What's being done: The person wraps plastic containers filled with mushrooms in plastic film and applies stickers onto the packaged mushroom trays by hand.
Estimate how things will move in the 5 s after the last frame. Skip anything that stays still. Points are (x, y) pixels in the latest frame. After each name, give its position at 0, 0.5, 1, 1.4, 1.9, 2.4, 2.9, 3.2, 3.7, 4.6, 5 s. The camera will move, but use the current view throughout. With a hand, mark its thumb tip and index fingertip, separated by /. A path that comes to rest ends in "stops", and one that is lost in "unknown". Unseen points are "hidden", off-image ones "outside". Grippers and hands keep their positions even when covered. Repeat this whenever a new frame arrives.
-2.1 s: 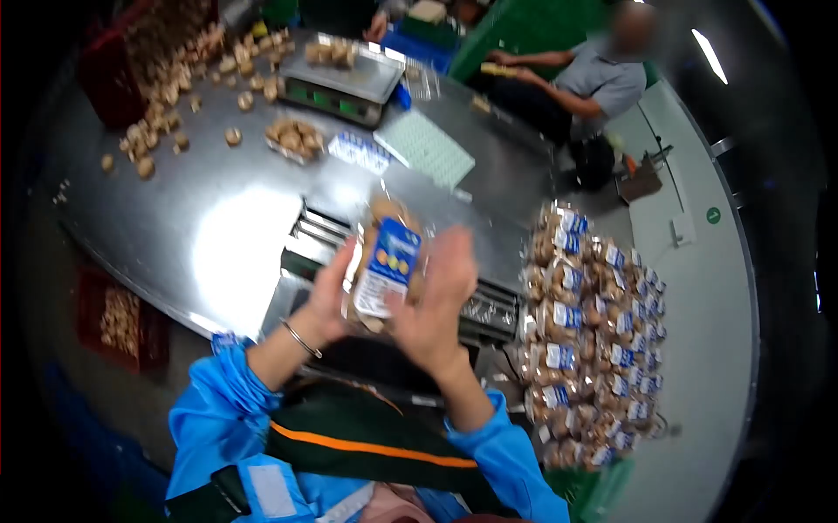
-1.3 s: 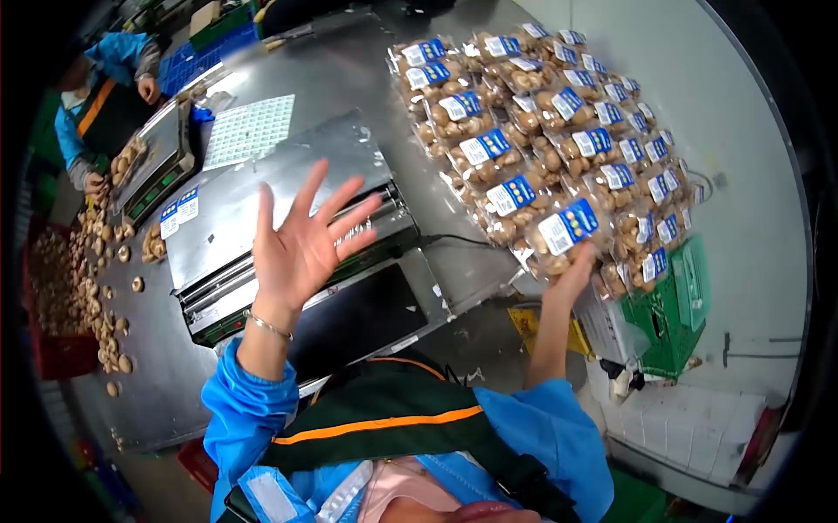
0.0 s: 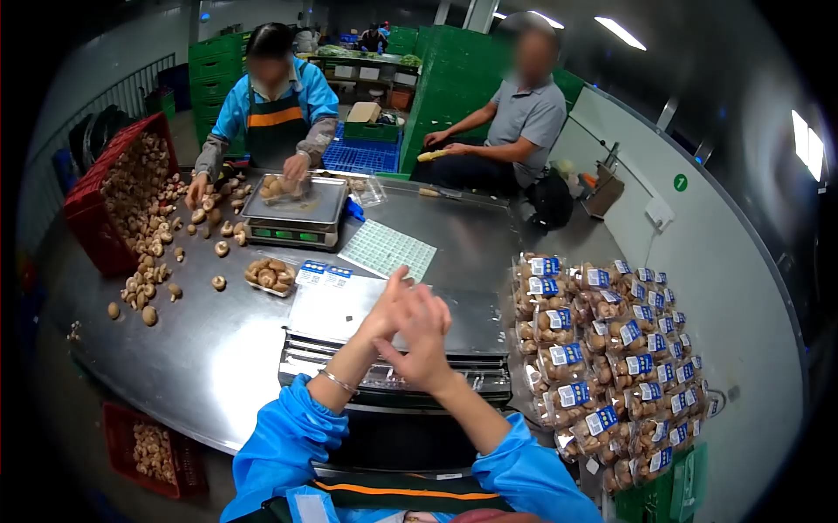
clear tray of mushrooms: (271, 276) (271, 276) (271, 276) (274, 279) (292, 256) (400, 323) stops
left hand: (416, 289)/(404, 265) (342, 282)/(342, 280) (243, 280)/(244, 279) (247, 285)/(247, 288) (254, 271)/(255, 271) (358, 328)/(345, 312) (307, 259)/(340, 244) (359, 237)/(363, 233) (414, 278)/(421, 241) (356, 349)/(349, 322) (338, 367)/(318, 366)
right hand: (377, 343)/(384, 309) (378, 318)/(375, 306) (445, 325)/(460, 315) (446, 329)/(464, 317) (441, 322)/(455, 305) (445, 331)/(451, 317) (467, 354)/(464, 344) (471, 365)/(468, 357) (494, 361)/(484, 347) (467, 350)/(467, 342) (464, 377)/(479, 379)

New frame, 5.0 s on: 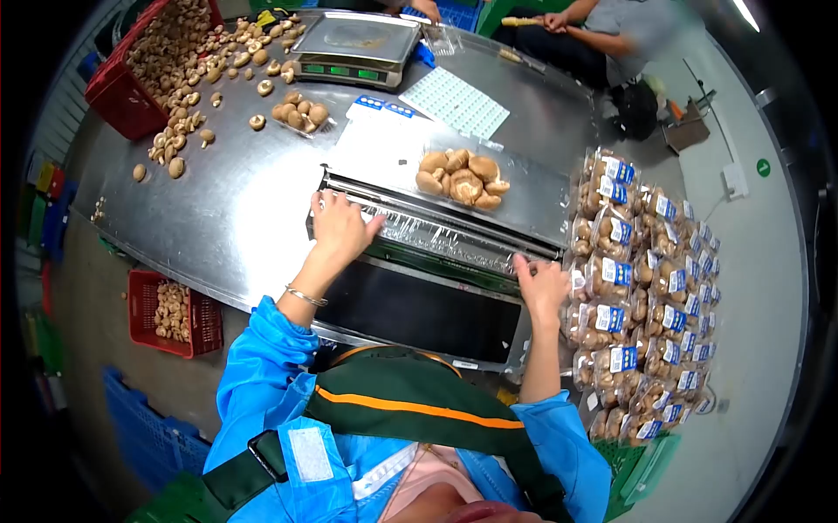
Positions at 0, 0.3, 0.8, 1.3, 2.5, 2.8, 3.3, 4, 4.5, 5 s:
clear tray of mushrooms: (462, 179) (462, 179) (462, 179) (467, 182) (411, 334) (390, 360) (352, 319) (246, 235) (286, 182) (363, 226)
blue and white sticker: (395, 118) (395, 118) (395, 118) (395, 118) (395, 118) (395, 118) (395, 118) (399, 111) (258, 197) (362, 218)
clear plastic film: (439, 242) (445, 247) (475, 146) (466, 184) (464, 252) stops
left hand: (379, 218)/(355, 213) (369, 216)/(355, 221) (412, 70)/(433, 79) (435, 130)/(441, 143) (323, 269)/(328, 284) (362, 336)/(369, 344) (289, 282)/(343, 297) (203, 236)/(237, 212) (234, 196)/(277, 180) (319, 221)/(369, 216)
right hand: (519, 261)/(533, 268) (522, 268)/(523, 278) (559, 115)/(548, 119) (503, 154)/(496, 163) (518, 345)/(510, 358) (425, 355)/(411, 355) (394, 324)/(389, 300) (401, 102)/(405, 105) (258, 189)/(264, 171) (345, 351)/(336, 304)

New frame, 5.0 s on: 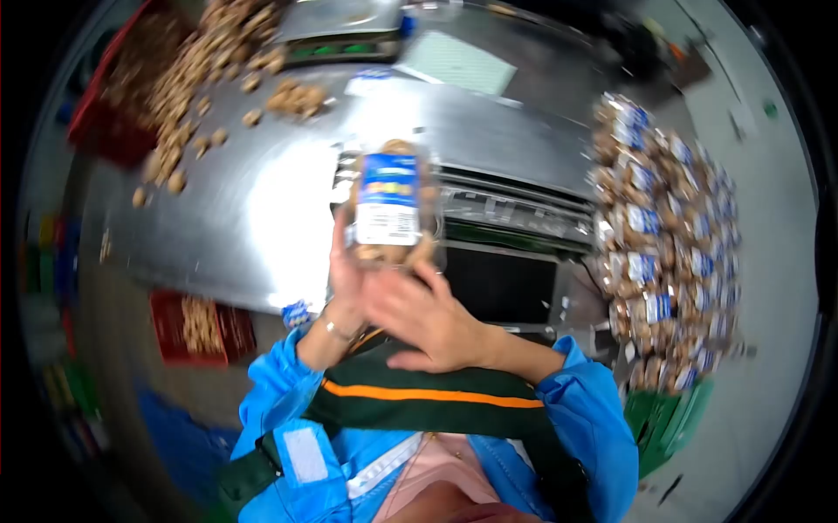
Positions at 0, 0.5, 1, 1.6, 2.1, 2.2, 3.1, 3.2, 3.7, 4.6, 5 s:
clear tray of mushrooms: (390, 207) (563, 255) (475, 149) (347, 171) (299, 184) (309, 184) (305, 204) (304, 204) (335, 183) (561, 136) (583, 92)
blue and white sticker: (389, 199) (571, 277) (458, 152) (310, 195) (261, 227) (270, 223) (266, 242) (266, 241) (306, 206) (562, 138) (583, 81)
left hand: (343, 210)/(397, 195) (560, 232)/(548, 226) (460, 186)/(475, 169) (317, 243)/(330, 202) (282, 249)/(280, 219) (291, 254)/(298, 212) (293, 243)/(288, 241) (294, 241)/(289, 239) (323, 228)/(331, 198) (554, 141)/(531, 123) (411, 146)/(403, 131)
right hand: (396, 344)/(380, 298) (607, 252)/(591, 236) (671, 319)/(688, 318) (621, 277)/(640, 266) (624, 222)/(640, 217) (630, 208)/(647, 202) (622, 142)/(630, 138) (628, 123)/(638, 117) (626, 114)/(640, 109) (598, 122)/(569, 116) (612, 89)/(595, 89)

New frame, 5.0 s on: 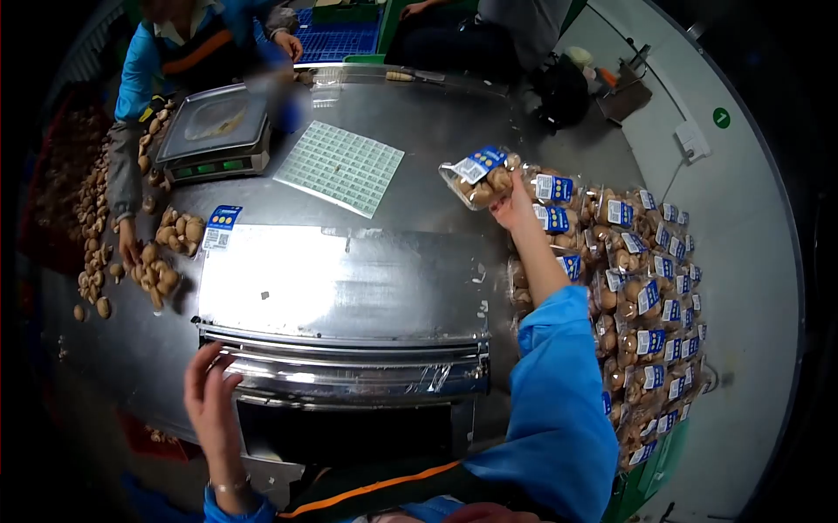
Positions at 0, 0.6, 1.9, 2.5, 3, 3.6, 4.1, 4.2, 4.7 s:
clear tray of mushrooms: (155, 276) (155, 276) (161, 284) (162, 313) (116, 310) (287, 339) (287, 339) (287, 339) (278, 318)
clear plastic film: (354, 379) (354, 379) (354, 379) hidden hidden (338, 361) (324, 429) (315, 409) (343, 295)
left hand: (217, 373)/(213, 349) (188, 403)/(186, 395) (138, 276)/(136, 268) (152, 328)/(155, 330) (113, 312)/(117, 311) (239, 381)/(219, 372) (182, 424)/(185, 440) (133, 379)/(144, 410) (264, 261)/(290, 261)
right hand: (517, 169)/(497, 172) (498, 183)/(480, 182) (526, 323)/(529, 296) (158, 280)/(138, 259) (187, 320)/(194, 285) (428, 384)/(449, 377) (450, 467)/(452, 472) (485, 457)/(485, 464) (349, 254)/(351, 263)

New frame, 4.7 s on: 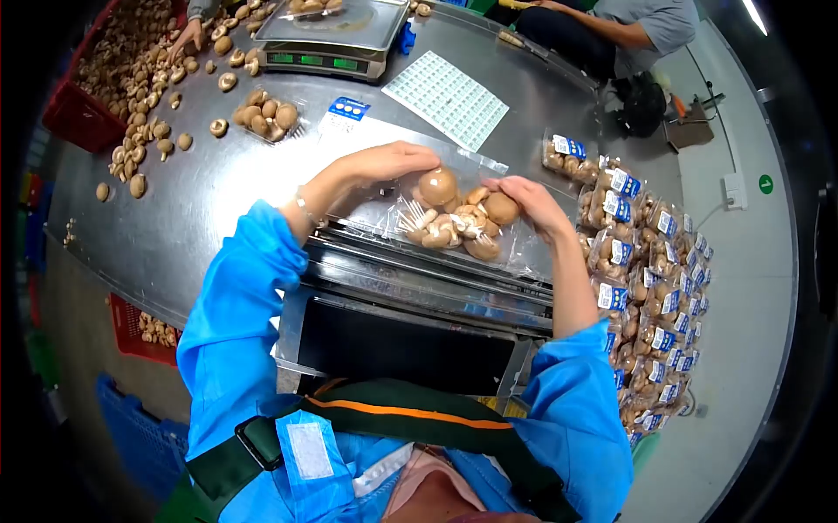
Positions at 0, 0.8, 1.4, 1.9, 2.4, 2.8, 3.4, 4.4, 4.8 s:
clear tray of mushrooms: (457, 213) (415, 360) (395, 400) (235, 386) (176, 281) (167, 293) (460, 337) (607, 260) hidden
blue and white sticker: (346, 115) (346, 115) (346, 115) (346, 115) (322, 117) (201, 350) (435, 313) hidden hidden
stack of blue and white stickers: (247, 356) (247, 356) (247, 356) (247, 356) (247, 356) (247, 356) (247, 356) (247, 356) (239, 395)
clear plastic film: (452, 216) (388, 280) stops
left hand: (438, 157)/(445, 167) (344, 320)/(351, 333) (366, 390)/(376, 392) (203, 349)/(271, 350) (156, 292)/(184, 253) (175, 272)/(205, 255) (392, 298)/(450, 297) (224, 355)/(224, 351) (233, 391)/(232, 379)
right hand: (504, 178)/(491, 187) (486, 369)/(472, 365) (412, 386)/(415, 385) (303, 361)/(291, 329) (337, 103)/(336, 101) (196, 322)/(194, 293) (494, 408)/(487, 379) (623, 245)/(622, 238) (248, 392)/(239, 368)

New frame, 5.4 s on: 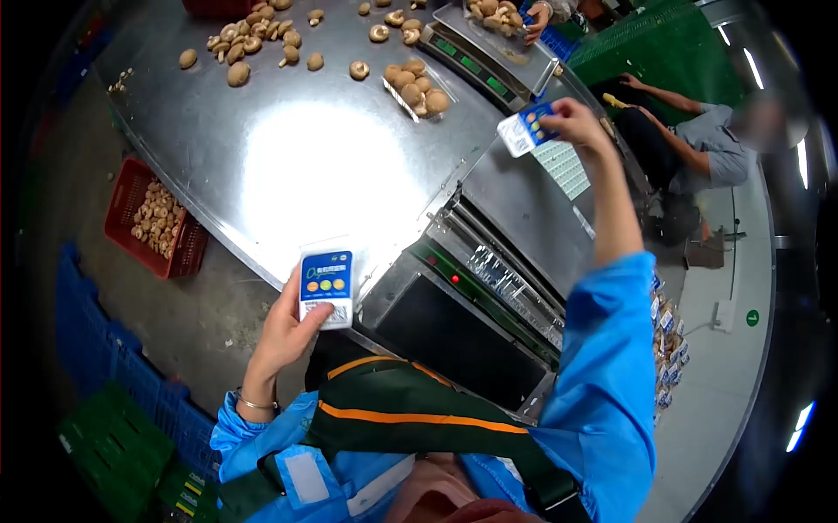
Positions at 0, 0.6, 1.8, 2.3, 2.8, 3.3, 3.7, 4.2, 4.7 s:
clear tray of mushrooms: (416, 89) (416, 89) (416, 89) (416, 89) (420, 96) (485, 100) (577, 256) (584, 268) (584, 268)
stack of blue and white stickers: (326, 288) (377, 330) (282, 315) (288, 316) (296, 316) (306, 317) hidden hidden hidden
blue and white sticker: (528, 129) (512, 139) stops
blue and white sticker: hidden (391, 301) (539, 168) stops
clear plastic film: (504, 285) (504, 285) (504, 285) (504, 285) (504, 285) (504, 285) (504, 285) (504, 285) (539, 323)
left hand: (328, 310)/(313, 268) (376, 317)/(375, 306) (283, 295)/(280, 311) (373, 78)/(372, 62) (382, 93)/(378, 95) (428, 92)/(416, 92) (545, 249)/(541, 223) (545, 281)/(565, 244) (505, 286)/(487, 290)
right hand: (541, 121)/(547, 111) (398, 326)/(386, 290) (563, 271)/(568, 250) (552, 316)/(555, 308) (556, 317)/(558, 311) (556, 233)/(581, 200) (580, 286)/(611, 269) (595, 331)/(609, 325) (584, 367)/(580, 374)

